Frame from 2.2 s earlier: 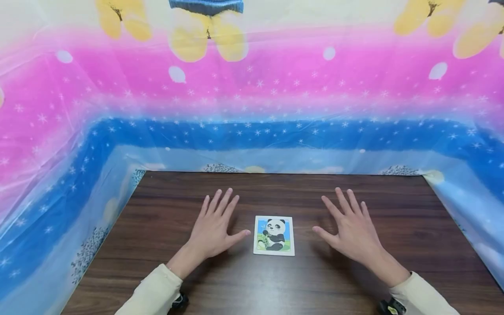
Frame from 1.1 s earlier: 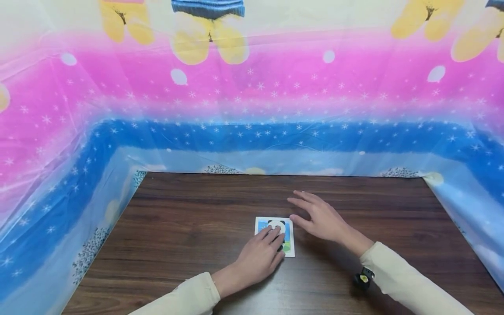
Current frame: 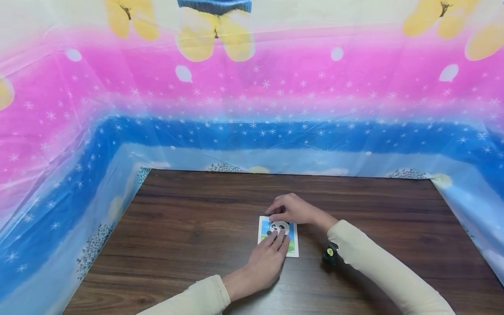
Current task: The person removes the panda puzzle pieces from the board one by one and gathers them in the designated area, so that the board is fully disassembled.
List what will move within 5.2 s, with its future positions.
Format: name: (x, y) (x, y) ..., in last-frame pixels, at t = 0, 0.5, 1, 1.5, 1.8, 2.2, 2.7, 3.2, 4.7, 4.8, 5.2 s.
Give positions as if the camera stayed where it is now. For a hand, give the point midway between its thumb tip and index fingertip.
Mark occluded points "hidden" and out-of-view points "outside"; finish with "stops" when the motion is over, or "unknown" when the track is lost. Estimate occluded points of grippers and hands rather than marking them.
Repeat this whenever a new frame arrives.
blue corner puzzle piece: (267, 225) (267, 225) (267, 225) (267, 224) (268, 223) (267, 221) (268, 219) (295, 214) (321, 230) stops
right hand: (263, 213) (260, 218) (260, 217) (259, 216) (259, 216) (260, 213) (261, 209) (286, 204) (294, 207) (287, 206) (271, 210)

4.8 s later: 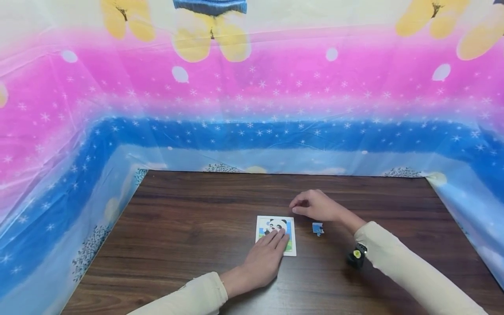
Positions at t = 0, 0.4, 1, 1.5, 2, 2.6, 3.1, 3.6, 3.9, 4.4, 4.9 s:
panda face puzzle piece: (275, 224) (275, 224) (274, 224) (275, 223) (275, 224) (291, 214) (316, 217) (328, 222) (333, 226) (338, 229) (338, 229)
right hand: (285, 206) (269, 209) (265, 217) (266, 217) (266, 215) (281, 206) (305, 209) (317, 213) (321, 216) (324, 218) (304, 203)

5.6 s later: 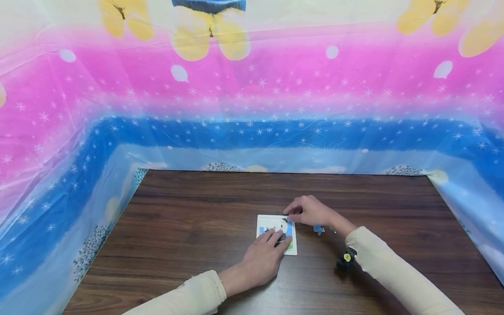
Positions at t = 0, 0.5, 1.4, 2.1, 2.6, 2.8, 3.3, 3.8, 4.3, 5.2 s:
blue and white panda ear puzzle piece: (287, 225) (287, 224) (286, 223) (319, 213) (350, 219) (356, 222) (359, 228) stops
right hand: (279, 213) (279, 216) (280, 214) (311, 204) (340, 209) (346, 212) (347, 218) (341, 210) (309, 205) (268, 214)

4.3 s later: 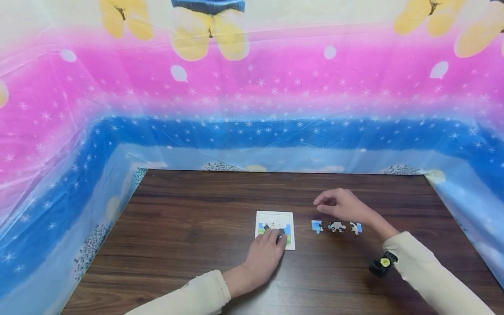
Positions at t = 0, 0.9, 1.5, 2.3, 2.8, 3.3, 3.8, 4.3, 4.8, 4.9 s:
right hand: (308, 204) (267, 213) (263, 218) stops

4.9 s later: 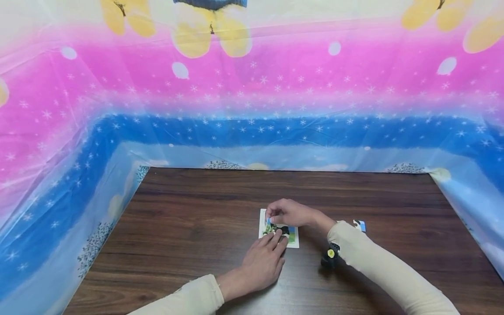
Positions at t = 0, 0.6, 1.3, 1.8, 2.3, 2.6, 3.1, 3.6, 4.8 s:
blue and green bamboo puzzle piece: (270, 225) (269, 225) (281, 210) (331, 210) (337, 227) (328, 236) (326, 244) stops
right hand: (264, 218) (262, 217) (273, 203) (320, 203) (325, 218) (319, 227) (315, 233) (313, 223) (274, 215)

